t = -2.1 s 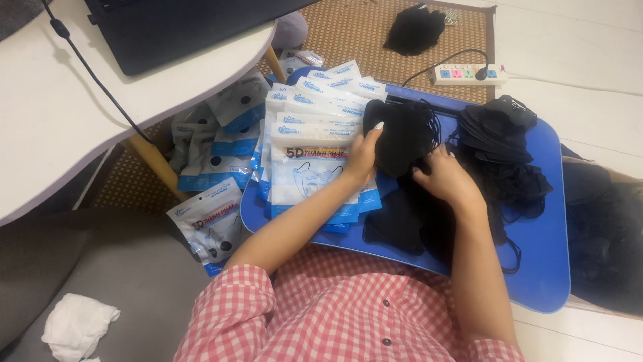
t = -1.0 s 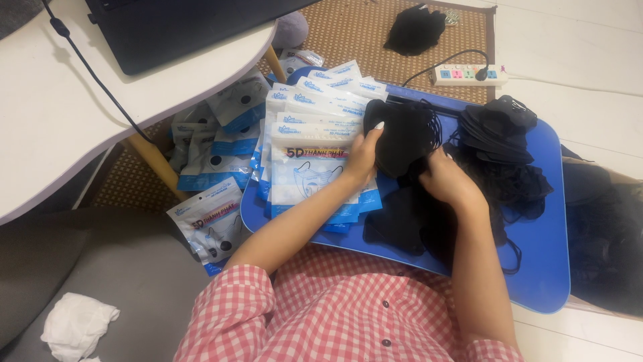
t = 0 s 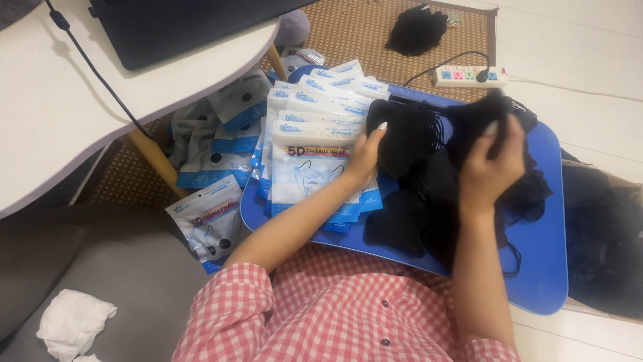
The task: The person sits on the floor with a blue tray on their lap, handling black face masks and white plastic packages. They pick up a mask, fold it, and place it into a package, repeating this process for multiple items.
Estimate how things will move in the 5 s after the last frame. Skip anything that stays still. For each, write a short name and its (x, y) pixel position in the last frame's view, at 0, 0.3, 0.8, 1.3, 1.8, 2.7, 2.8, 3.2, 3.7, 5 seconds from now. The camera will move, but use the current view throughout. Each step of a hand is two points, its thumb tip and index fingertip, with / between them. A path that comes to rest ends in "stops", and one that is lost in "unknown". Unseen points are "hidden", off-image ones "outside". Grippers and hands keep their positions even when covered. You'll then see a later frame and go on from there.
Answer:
stack of black face masks: (405, 135) (402, 122) (406, 128) (416, 146) (431, 134) (441, 121) (439, 121) stops
white and blue plastic mask package: (313, 167) (313, 167) (313, 167) (313, 167) (313, 167) (316, 173) (314, 172) (310, 171) (319, 165) (356, 120)
black face mask: (478, 126) (408, 130) hidden hidden hidden hidden hidden hidden hidden hidden
left hand: (384, 126)/(382, 121) (392, 125)/(397, 131) (380, 117)/(395, 115) (393, 130)/(401, 104) (410, 134)/(411, 129) (339, 168)/(330, 131) (339, 161)/(334, 128) (338, 161)/(340, 143) (342, 169)/(335, 125) (329, 133)/(326, 138)
right hand: (497, 129)/(507, 112) (388, 154)/(397, 126) (411, 156)/(414, 180) (396, 172)/(393, 179) (409, 144)/(412, 149) (426, 138)/(419, 144) (425, 139)/(419, 144) (421, 140)/(417, 143) (422, 142)/(420, 144) (424, 140)/(422, 140)

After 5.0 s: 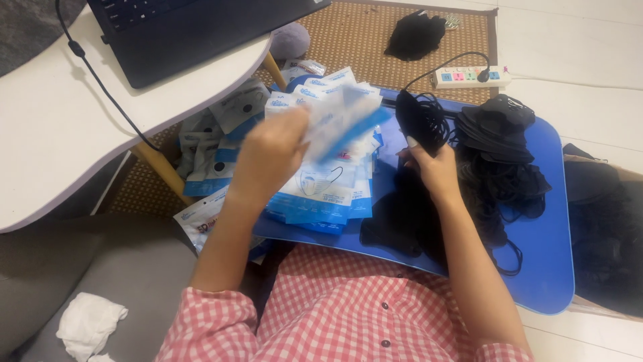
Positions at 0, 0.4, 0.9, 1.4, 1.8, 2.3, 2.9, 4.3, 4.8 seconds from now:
stack of black face masks: (422, 123) (435, 116) (433, 116) (405, 141) (390, 144) (400, 140) (422, 132) hidden hidden
white and blue plastic mask package: (340, 123) (346, 136) (345, 140) (343, 131) (329, 110) (341, 94) (364, 91) (405, 111) (411, 127)
left hand: (312, 135)/(307, 140) (352, 171)/(362, 161) (355, 179)/(363, 164) (351, 169)/(359, 161) (358, 129)/(360, 124) (373, 118)/(378, 104) (399, 126)/(407, 109) (417, 144)/(437, 132) (374, 113)/(387, 115)
right hand: (410, 140)/(410, 140) (422, 135)/(423, 136) (416, 133)/(415, 137) (396, 157)/(397, 148) (391, 161)/(389, 150) (395, 160)/(395, 141) (409, 147)/(442, 117) (433, 148)/(423, 146) (410, 164)/(426, 129)

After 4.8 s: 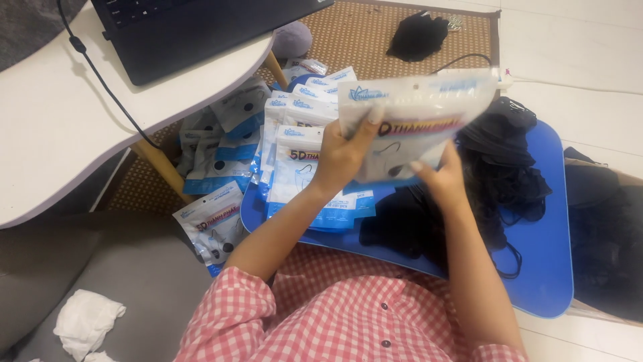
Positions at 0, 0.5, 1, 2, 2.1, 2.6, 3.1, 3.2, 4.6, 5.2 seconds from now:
white and blue plastic mask package: (414, 127) (236, 133) (218, 238) stops
stack of black face masks: hidden hidden hidden (484, 170) (483, 170) (469, 147) (430, 152) (423, 159) (395, 130) (380, 121)
left hand: (377, 112)/(390, 115) (220, 106)/(211, 127) (206, 123)/(195, 114) (392, 119)/(408, 123) (392, 119)/(407, 123) (392, 122)/(407, 125) (420, 150)/(434, 138) (427, 157)/(434, 134) (387, 118)/(397, 121) (360, 106)/(366, 107)
right hand: (411, 164)/(427, 130) (426, 144)/(406, 140) (454, 137)/(452, 124) (459, 154)/(476, 141) (462, 149)/(471, 144) (483, 136)/(488, 159) (442, 139)/(444, 129) (426, 143)/(426, 128) (416, 151)/(427, 130) (402, 182)/(408, 154)

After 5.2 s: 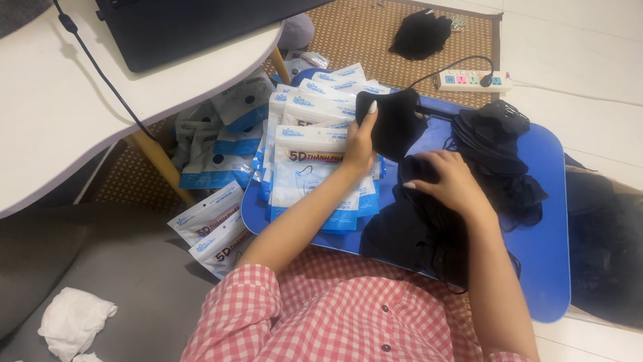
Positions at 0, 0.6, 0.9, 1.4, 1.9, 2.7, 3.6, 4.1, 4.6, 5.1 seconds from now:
stack of black face masks: (392, 123) (396, 126) (401, 129) (412, 157) (425, 162) (405, 121) (404, 120) (405, 121) (403, 121) (408, 123)
black face mask: (422, 176) (425, 177) (448, 170) (426, 164) hidden hidden hidden hidden hidden hidden
left hand: (373, 107)/(377, 107) (380, 111)/(384, 113) (382, 113)/(388, 121) (417, 139)/(428, 139) (431, 174)/(427, 176) (401, 123)/(404, 141) (396, 119)/(399, 136) (397, 120)/(401, 133) (396, 120)/(400, 134) (403, 119)/(405, 131)
right hand: (410, 186)/(416, 157) (426, 162)/(435, 154) (475, 142)/(486, 135) (439, 148)/(438, 141) (442, 151)/(445, 149) (444, 149)/(456, 124) (414, 181)/(419, 157) (420, 173)/(423, 158) (445, 152)/(447, 149) (430, 165)/(431, 151)

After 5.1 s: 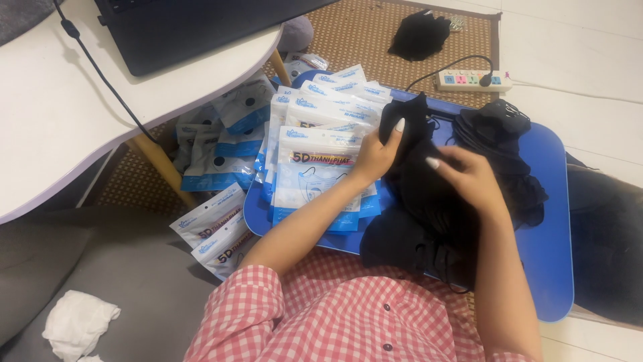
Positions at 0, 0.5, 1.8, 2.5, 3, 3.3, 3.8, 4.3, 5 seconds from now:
stack of black face masks: (407, 123) (411, 129) (425, 160) (405, 113) (397, 112) stops
black face mask: (427, 173) (453, 151) (430, 160) hidden hidden hidden hidden hidden hidden
left hand: (402, 119)/(405, 130) (406, 127)/(406, 142) (429, 172)/(431, 155) (395, 125)/(399, 107) (387, 115)/(392, 119) stops
right hand: (429, 164)/(431, 150) (476, 145)/(487, 134) (413, 171)/(436, 125) (434, 150)/(447, 125) (432, 169)/(444, 149) (427, 170)/(438, 158) (427, 166)/(431, 159) (426, 160)/(430, 150) (415, 178)/(417, 170)

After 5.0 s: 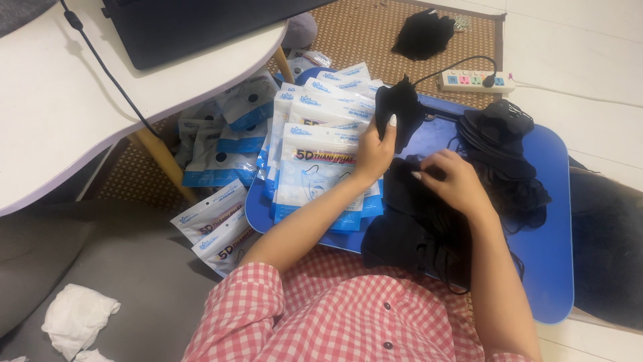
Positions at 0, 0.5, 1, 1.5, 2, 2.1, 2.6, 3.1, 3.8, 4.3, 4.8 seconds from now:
stack of black face masks: (401, 114) (416, 123) (413, 129) (414, 130) (423, 136) (423, 136) (423, 137) (427, 137) (425, 135) (404, 118) (405, 119)
black face mask: (412, 186) (463, 146) (433, 143) (432, 145) (429, 144) (428, 145) (426, 145) hidden hidden hidden hidden
left hand: (393, 116)/(395, 120) (409, 121)/(411, 131) (415, 134)/(418, 150) (415, 132)/(419, 150) (418, 133)/(423, 153) (418, 132)/(423, 153) (418, 129)/(424, 148) (428, 138)/(423, 152) (419, 140)/(418, 131) (395, 118)/(400, 126) (398, 120)/(401, 126)
right hand: (419, 178)/(421, 170) (483, 144)/(488, 136) (441, 148)/(463, 136) (443, 145)/(466, 139) (433, 148)/(449, 145) (435, 148)/(451, 144) (430, 150)/(445, 147) (444, 147)/(458, 146) (449, 147)/(470, 117) (418, 172)/(420, 155) (426, 162)/(430, 160)

